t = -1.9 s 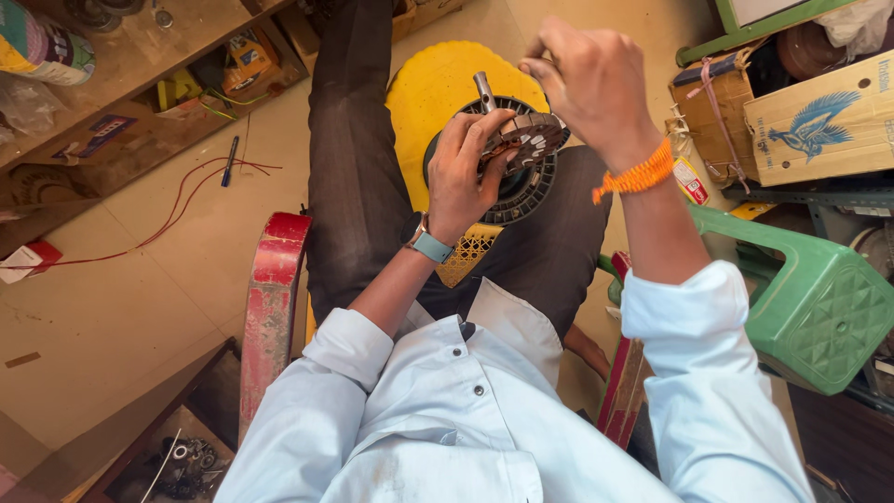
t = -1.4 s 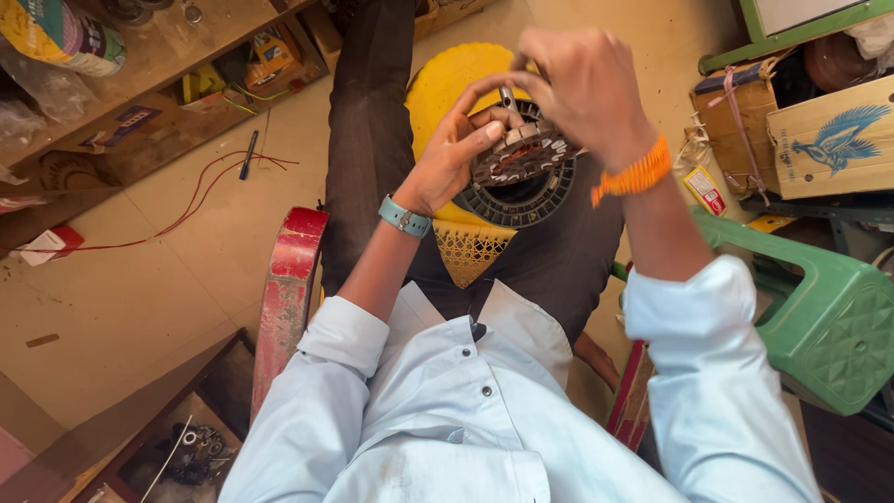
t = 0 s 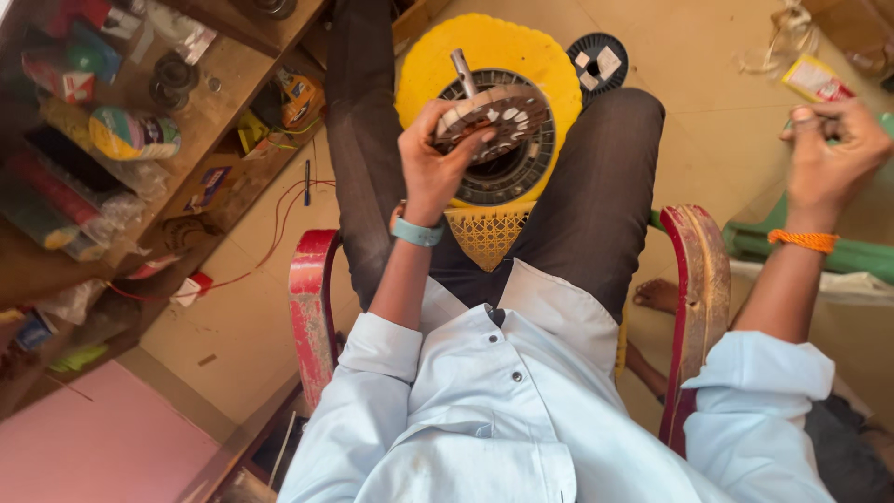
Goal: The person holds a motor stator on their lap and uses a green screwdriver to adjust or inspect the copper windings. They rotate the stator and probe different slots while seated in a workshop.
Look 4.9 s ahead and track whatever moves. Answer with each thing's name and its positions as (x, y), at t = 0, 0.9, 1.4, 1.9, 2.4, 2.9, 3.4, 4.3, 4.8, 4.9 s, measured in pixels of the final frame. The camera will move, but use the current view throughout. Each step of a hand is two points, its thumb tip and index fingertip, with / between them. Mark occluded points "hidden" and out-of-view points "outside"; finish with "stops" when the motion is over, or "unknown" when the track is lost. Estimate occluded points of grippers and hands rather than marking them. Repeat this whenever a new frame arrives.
round metal motor stator with shaft: (492, 122) (487, 128) (479, 129) (482, 128) (488, 124) (490, 129) (489, 122) (512, 168) (501, 128) (505, 121)
left hand: (491, 132)/(473, 110) (461, 146)/(465, 131) (447, 149)/(464, 129) (450, 148)/(468, 131) (463, 119)/(462, 87) (482, 136)/(469, 111) (491, 145)/(472, 77) (499, 197)/(494, 138) (503, 153)/(478, 95) (499, 135)/(485, 87)
right hand: (805, 115)/(806, 119) (724, 193)/(715, 190) (663, 194)/(652, 194) (629, 209)/(627, 203) (624, 209)/(623, 199) (626, 212)/(623, 201) (626, 207)/(624, 197) (626, 211)/(630, 199) (654, 193)/(649, 187) (674, 173)/(665, 169)

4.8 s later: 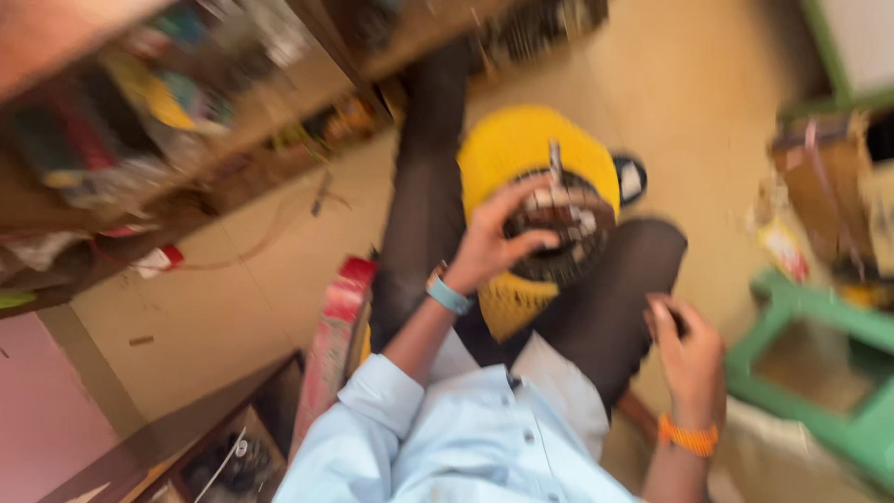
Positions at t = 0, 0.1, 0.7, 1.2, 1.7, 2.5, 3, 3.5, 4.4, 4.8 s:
round metal motor stator with shaft: (559, 219) (562, 213) (574, 217) (576, 228) (570, 254) (566, 262) (571, 253) (572, 218) (570, 217) (556, 212)
green-handled screwdriver: hidden hidden outside outside (808, 277) (639, 317) (752, 333) (643, 265) (607, 307) (583, 314)
left hand: (552, 240)/(548, 186) (553, 223)/(553, 180) (584, 243)/(588, 196) (585, 245)/(574, 206) (559, 274)/(561, 249) (554, 287)/(562, 260) (559, 271)/(566, 236) (557, 242)/(564, 187) (575, 191)/(569, 179) (564, 177)/(566, 158)
right hand: (660, 309)/(655, 302) (680, 297)/(672, 291) outside outside (839, 302)/(849, 294) (627, 315)/(659, 310) (712, 316)/(740, 314) (608, 247)/(624, 240) (569, 278)/(566, 274) (547, 290)/(543, 284)

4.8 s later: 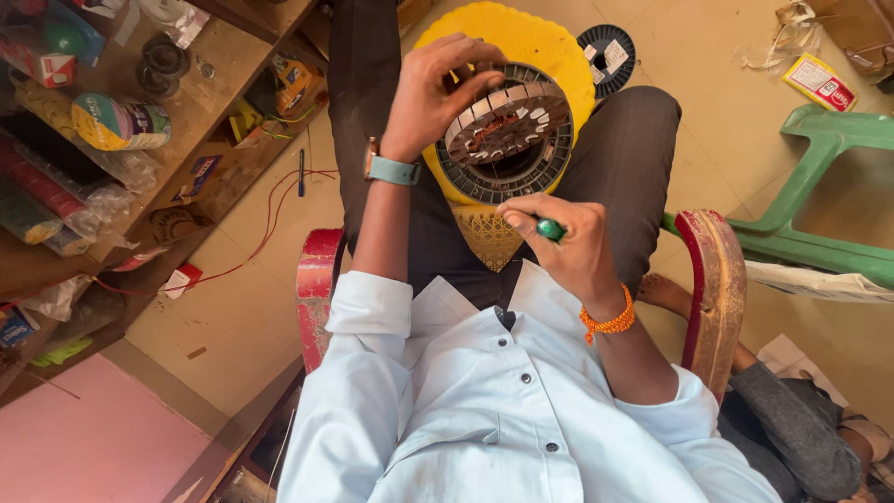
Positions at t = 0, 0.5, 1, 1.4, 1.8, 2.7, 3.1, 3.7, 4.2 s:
round metal motor stator with shaft: (506, 123) (506, 125) (506, 120) (516, 118) (522, 111) (511, 115) (508, 125) (526, 175) (530, 177)
green-handled screwdriver: (548, 228) (588, 251) (489, 266) (513, 237) (550, 181) (625, 262) (641, 261) (860, 266) (686, 232)
left hand: (503, 80)/(498, 57) (520, 91)/(505, 51) (508, 80)/(500, 54) (511, 76)/(506, 52) (514, 76)/(517, 61) (498, 70)/(492, 49) (516, 136)/(490, 95) (516, 202)/(512, 167) (524, 207)/(525, 167)
right hand: (509, 212)/(507, 206) (543, 236)/(536, 234) (442, 257)/(441, 246) (467, 220)/(458, 224) (506, 174)/(484, 158) (590, 250)/(579, 255) (614, 255)/(616, 237) (886, 283)/outside (672, 239)/(751, 199)

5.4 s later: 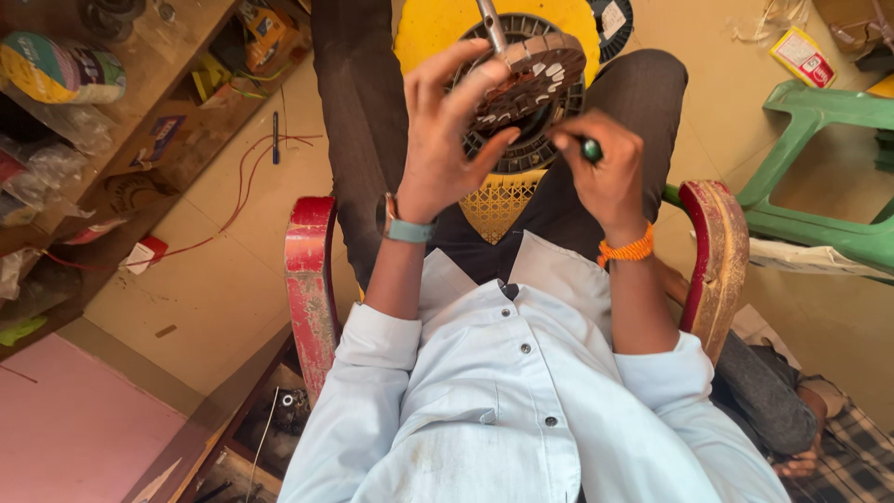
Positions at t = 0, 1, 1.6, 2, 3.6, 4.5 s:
round metal motor stator with shaft: (522, 81) (509, 80) (510, 81) (514, 82) (535, 138) (543, 137)
green-handled screwdriver: (590, 148) (571, 171) (613, 167) (572, 180) (862, 222) (664, 143)
left hand: (514, 133)/(497, 70) (511, 17)/(509, 0) (514, 27)/(521, 19) (503, 39)/(517, 28) (530, 167)/(542, 141) (535, 160)/(545, 143)
right hand: (554, 131)/(556, 129) (526, 152)/(524, 148) (561, 150)/(546, 156) (528, 167)/(515, 173) (869, 252)/outside (631, 151)/(697, 113)

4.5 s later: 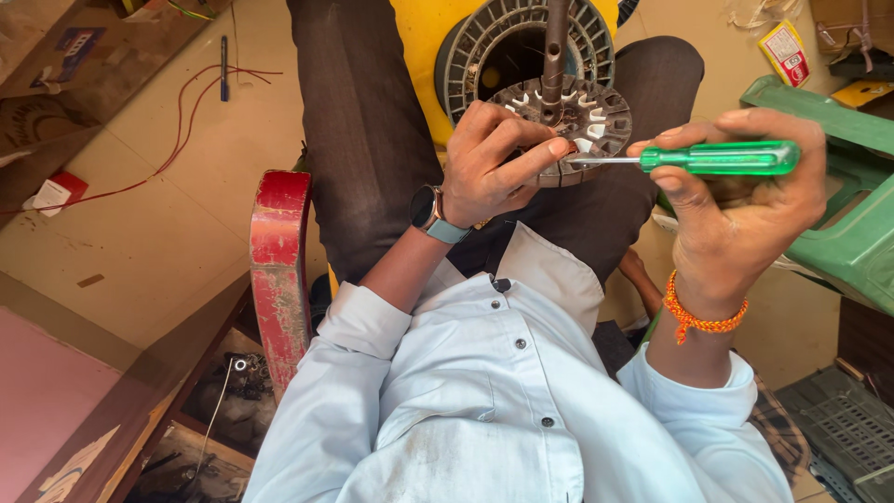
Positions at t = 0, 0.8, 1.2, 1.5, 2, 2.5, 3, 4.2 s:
round metal motor stator with shaft: (557, 129) (560, 127) (561, 127) (561, 129) (561, 129) (560, 130) (560, 125) (562, 71)
green-handled screwdriver: (691, 159) (717, 197) (690, 144) (647, 227) (740, 193) (672, 197) (668, 156) (784, 120)
left hand: (540, 148)/(565, 141) (540, 155)/(555, 131) (539, 151)/(557, 133) (538, 153)/(558, 136) (559, 162)/(553, 132) (558, 164)/(550, 132) (542, 159)/(577, 120) (558, 114)/outside
right hand: (657, 163)/(731, 131) (697, 206)/(752, 178) (680, 152)/(716, 128) (618, 204)/(670, 206) (705, 194)/(764, 177) (641, 192)/(693, 176) (622, 150)/(674, 123) (776, 132)/(793, 99)

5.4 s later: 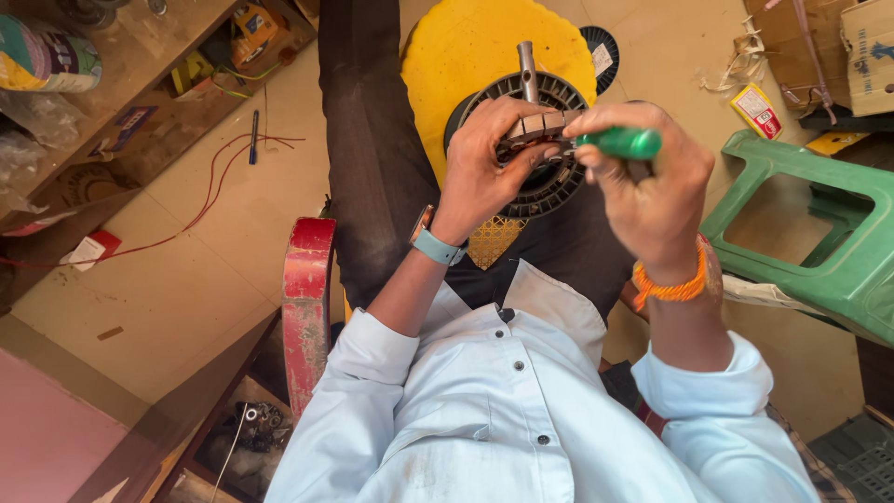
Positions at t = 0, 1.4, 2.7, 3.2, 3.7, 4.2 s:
round metal motor stator with shaft: (535, 136) (541, 184) (549, 172) (540, 144) (537, 131) (539, 129)
green-handled screwdriver: (612, 141) (633, 241) (637, 192) (702, 184) (649, 118) (641, 117)
left hand: (554, 150)/(549, 116) (536, 211)/(541, 181) (541, 201)/(560, 162) (541, 162)/(543, 116) (540, 156)/(538, 100) (544, 151)/(540, 106)
right hand: (580, 136)/(597, 121) (604, 238)/(631, 220) (594, 193)/(606, 173) (688, 202)/(671, 175) (622, 125)/(618, 104) (607, 124)/(609, 103)

